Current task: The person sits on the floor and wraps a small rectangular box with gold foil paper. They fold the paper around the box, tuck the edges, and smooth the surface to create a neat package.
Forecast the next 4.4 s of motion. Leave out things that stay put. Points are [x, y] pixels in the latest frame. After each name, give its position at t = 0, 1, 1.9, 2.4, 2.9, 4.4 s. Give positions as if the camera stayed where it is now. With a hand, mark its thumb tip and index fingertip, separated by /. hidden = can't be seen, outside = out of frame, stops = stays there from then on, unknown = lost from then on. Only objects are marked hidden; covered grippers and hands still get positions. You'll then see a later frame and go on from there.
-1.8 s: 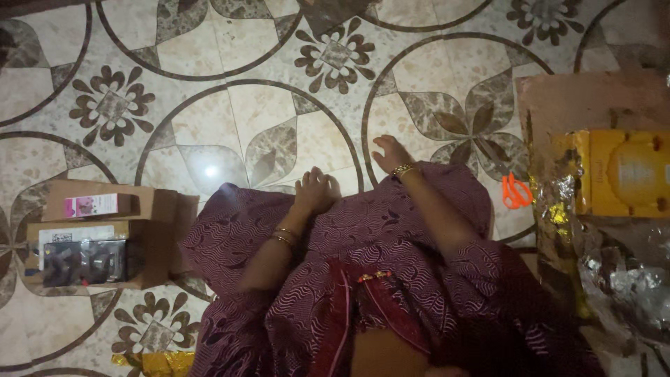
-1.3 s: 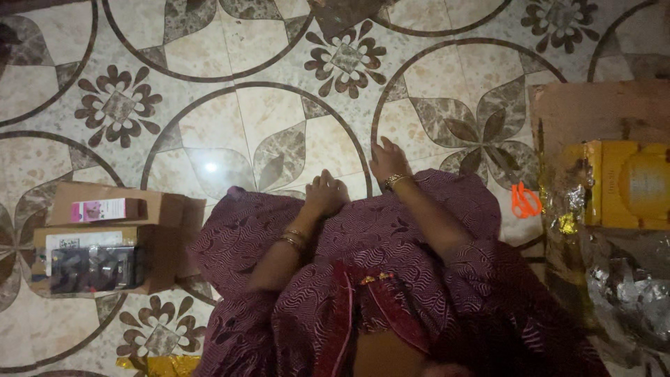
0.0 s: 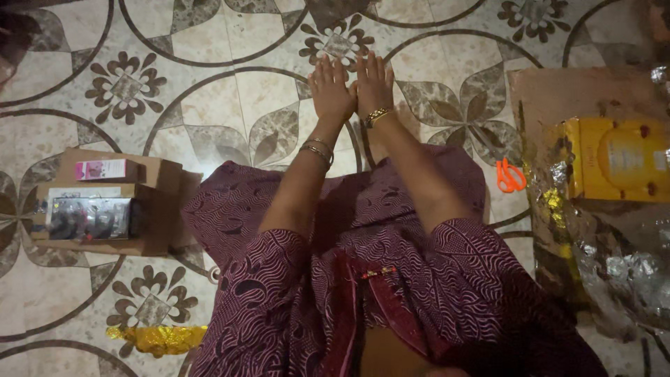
left hand: [356, 83]/[336, 55] [362, 100]/[353, 73] [352, 129]/[339, 109] [350, 130]/[338, 110] [351, 131]/[338, 111] [349, 131]/[340, 121]
right hand: [357, 86]/[361, 56] [359, 104]/[357, 78] [357, 133]/[368, 109] [356, 133]/[367, 108] [355, 132]/[367, 107] [352, 131]/[361, 115]

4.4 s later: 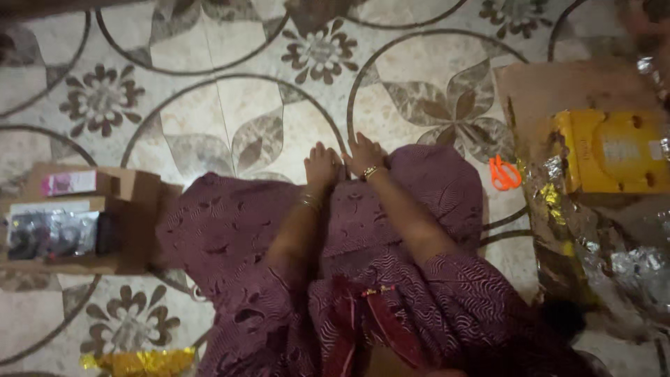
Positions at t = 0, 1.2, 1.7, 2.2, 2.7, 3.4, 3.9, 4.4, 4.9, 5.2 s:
gold and silver foil sheet: [319, 13] [320, 8] [323, 25] [346, 111] [323, 120] [336, 127] [342, 126] [335, 119] [327, 126] [327, 126]
left hand: [339, 158]/[330, 148] [330, 213]/[331, 217] [331, 214]/[329, 215] [332, 218]/[323, 214] [301, 186]/[297, 173] [302, 186]/[294, 170] [309, 188]/[301, 171] [314, 178]/[309, 165] [42, 259]/[9, 265] [30, 272]/outside
right hand: [343, 157]/[350, 140] [310, 72]/[314, 50] [303, 108]/[306, 85] [309, 189]/[308, 170] [328, 172]/[330, 156] [379, 162]/[386, 151] [363, 170]/[367, 157] [360, 173]/[362, 162] [356, 177]/[358, 168] [361, 178]/[365, 169]

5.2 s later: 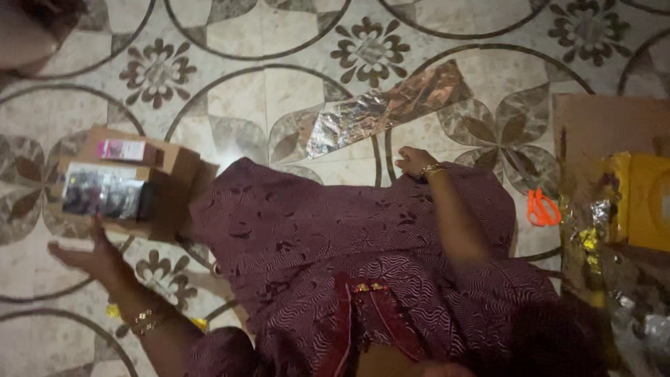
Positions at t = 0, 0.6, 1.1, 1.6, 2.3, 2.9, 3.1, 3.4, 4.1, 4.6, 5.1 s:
small pink and white box: [126, 151] [126, 151] [117, 156] [159, 95] [361, 124] [360, 125] [369, 125] [379, 126] [374, 131] [374, 128] [373, 124]
gold and silver foil sheet: [384, 109] [384, 109] [384, 109] [375, 111] [380, 125] [376, 117] [374, 121] [382, 136] stops
left hand: [86, 215]/[42, 233] [139, 187]/[81, 208] [167, 154]/[132, 139] [192, 89]/[184, 75] [355, 155]/[369, 131] [349, 159]/[342, 147] [347, 161]/[342, 147] [346, 161]/[346, 147] [345, 163]/[346, 153] [343, 160]/[344, 152] [350, 158]/[352, 134]
right hand: [395, 164]/[400, 155] [393, 163]/[399, 152] [398, 163]/[403, 153] [375, 155]/[376, 131] [375, 155]/[380, 156] [366, 144]/[374, 122] [377, 143]/[383, 124] [391, 138]/[392, 123] [390, 139]/[385, 122] [393, 136]/[385, 117] [388, 140]/[387, 118]

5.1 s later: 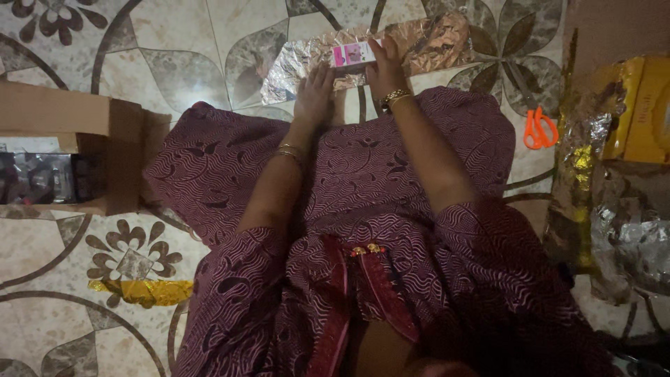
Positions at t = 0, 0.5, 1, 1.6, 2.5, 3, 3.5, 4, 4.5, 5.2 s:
gold and silver foil sheet: [366, 58] [365, 56] [373, 50] [338, 60] [330, 58] [328, 59] [333, 52] [323, 49] [317, 60] [324, 54]
left hand: [328, 96]/[329, 64] [326, 100]/[326, 62] [336, 101]/[324, 62] [336, 102]/[333, 69] [330, 98]/[332, 81] [329, 104]/[332, 83] [329, 101]/[328, 73] [339, 98]/[336, 74] [333, 110]/[332, 85] [331, 104]/[327, 76]
right hand: [373, 68]/[372, 39] [434, 36]/[456, 17] [460, 37]/[470, 37] [351, 77]/[355, 51] [354, 76]/[344, 49] [366, 66]/[350, 42] [361, 77]/[358, 47] [356, 64]/[356, 58] [350, 87]/[346, 69] [353, 75]/[344, 51]

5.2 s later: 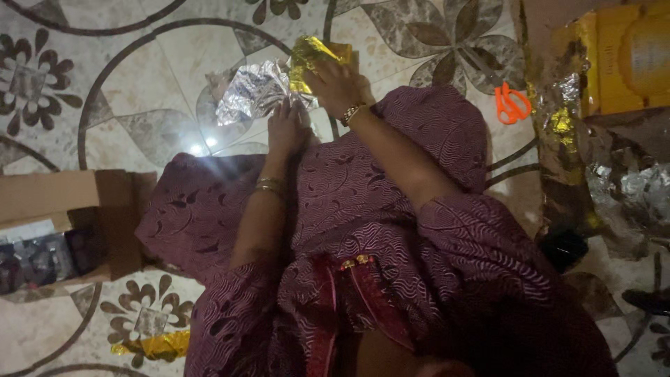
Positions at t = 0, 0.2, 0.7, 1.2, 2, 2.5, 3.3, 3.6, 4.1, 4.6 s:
small pink and white box: [316, 78] [316, 78] [316, 78] [316, 78] [316, 78] [316, 78] [329, 75] [329, 69] [319, 76] [323, 70]
gold and silver foil sheet: [290, 81] [288, 83] [294, 80] [295, 80] [293, 83] [298, 84] [297, 75] [300, 82] [308, 83] [301, 71]
left hand: [306, 125]/[297, 100] [306, 127]/[296, 102] [308, 128]/[298, 100] [309, 123]/[302, 99] [310, 127]/[304, 101] [314, 115]/[305, 88] [317, 69]/[305, 44] [317, 72]/[300, 39] [307, 87]/[300, 75] [319, 78]/[297, 56]
right hand: [322, 93]/[308, 73] [328, 81]/[309, 63] [338, 76]/[326, 57] [337, 87]/[334, 60] [335, 95]/[329, 61] [334, 86]/[326, 61] [349, 71]/[348, 61] [355, 61]/[356, 59] [362, 61]/[364, 55] [353, 66]/[351, 61]

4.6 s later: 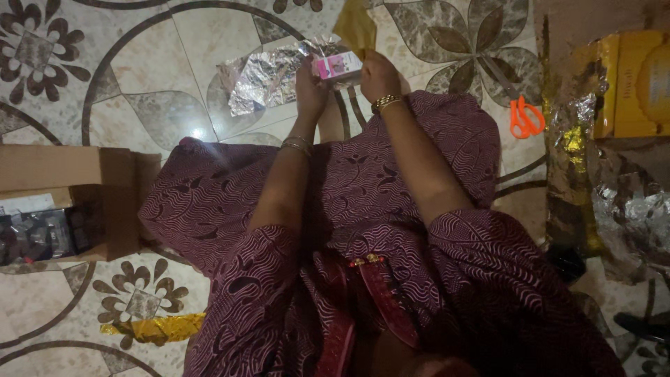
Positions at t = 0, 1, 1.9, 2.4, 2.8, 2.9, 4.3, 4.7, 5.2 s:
gold and silver foil sheet: [314, 65] [299, 73] [303, 72] [311, 75] [307, 78] stops
left hand: [333, 74]/[312, 50] [324, 99]/[313, 73] [328, 97]/[302, 66] [328, 92]/[305, 63] [334, 96]/[316, 61] [332, 92]/[317, 63] [335, 99]/[318, 62] [332, 99]/[308, 61] [331, 104]/[308, 68]
right hand: [368, 65]/[366, 60] [357, 65]/[356, 46] [344, 90]/[343, 62] [341, 104]/[337, 65] [336, 109]/[331, 69] [338, 99]/[339, 58] [339, 110]/[337, 63] [334, 98]/[338, 54] [365, 75]/[372, 65]

